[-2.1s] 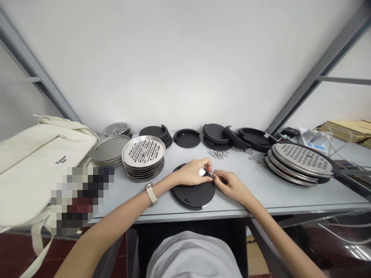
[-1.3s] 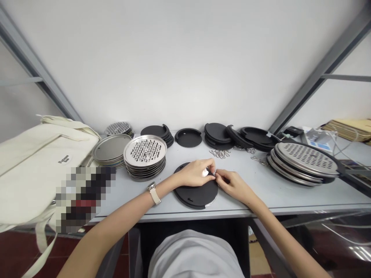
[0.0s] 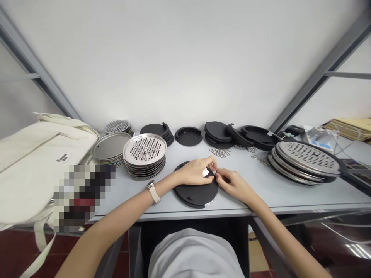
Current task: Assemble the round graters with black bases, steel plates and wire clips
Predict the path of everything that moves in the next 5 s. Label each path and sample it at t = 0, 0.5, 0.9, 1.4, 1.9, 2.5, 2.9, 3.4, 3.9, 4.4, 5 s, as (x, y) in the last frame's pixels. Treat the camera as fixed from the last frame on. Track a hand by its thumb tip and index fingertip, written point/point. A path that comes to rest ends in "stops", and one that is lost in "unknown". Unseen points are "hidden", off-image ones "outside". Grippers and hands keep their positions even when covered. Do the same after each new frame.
left hand: (212, 178)/(217, 170) (210, 176)/(216, 168) (210, 172)/(212, 166) (212, 176)/(208, 173) (213, 179)/(212, 172) stops

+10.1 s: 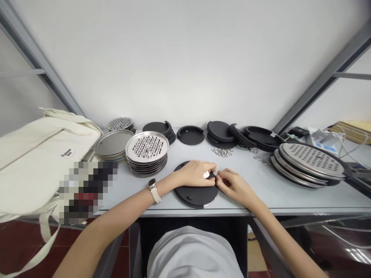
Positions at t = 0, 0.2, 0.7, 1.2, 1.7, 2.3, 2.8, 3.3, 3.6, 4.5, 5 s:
left hand: (215, 179)/(213, 176) (215, 180)/(213, 176) (214, 178)/(218, 168) (215, 179)/(215, 173) (214, 179)/(214, 174) (214, 178)/(215, 175) (214, 177)/(215, 171) (214, 177)/(221, 169) stops
right hand: (217, 178)/(223, 187) (217, 178)/(225, 187) (219, 172)/(226, 182) (217, 175)/(224, 186) (217, 176)/(226, 186) (220, 174)/(230, 182) (216, 173)/(221, 184) (216, 174)/(224, 184) (217, 174)/(223, 184) (220, 175)/(230, 182) (216, 174)/(222, 183)

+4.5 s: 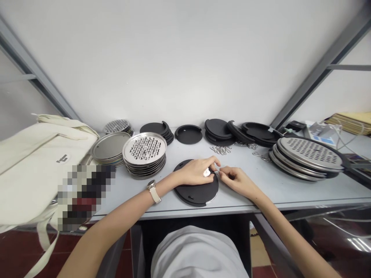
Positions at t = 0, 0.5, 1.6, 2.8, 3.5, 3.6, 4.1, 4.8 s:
right hand: (219, 174)/(229, 180) (215, 172)/(222, 181) (217, 174)/(225, 182) (215, 170)/(222, 180) (217, 172)/(222, 181) (217, 172)/(222, 181) (217, 171)/(224, 179) (219, 171)/(230, 178)

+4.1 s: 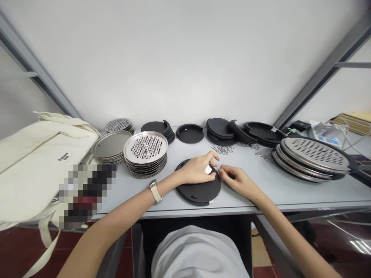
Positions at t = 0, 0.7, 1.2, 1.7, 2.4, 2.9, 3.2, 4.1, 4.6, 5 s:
left hand: (215, 175)/(219, 161) (214, 174)/(220, 161) (214, 174)/(217, 162) (214, 174)/(219, 162) (213, 174)/(218, 162) (213, 173)/(217, 162) (213, 174)/(217, 161) (215, 172)/(220, 153) (214, 173)/(220, 154) (214, 173)/(220, 157)

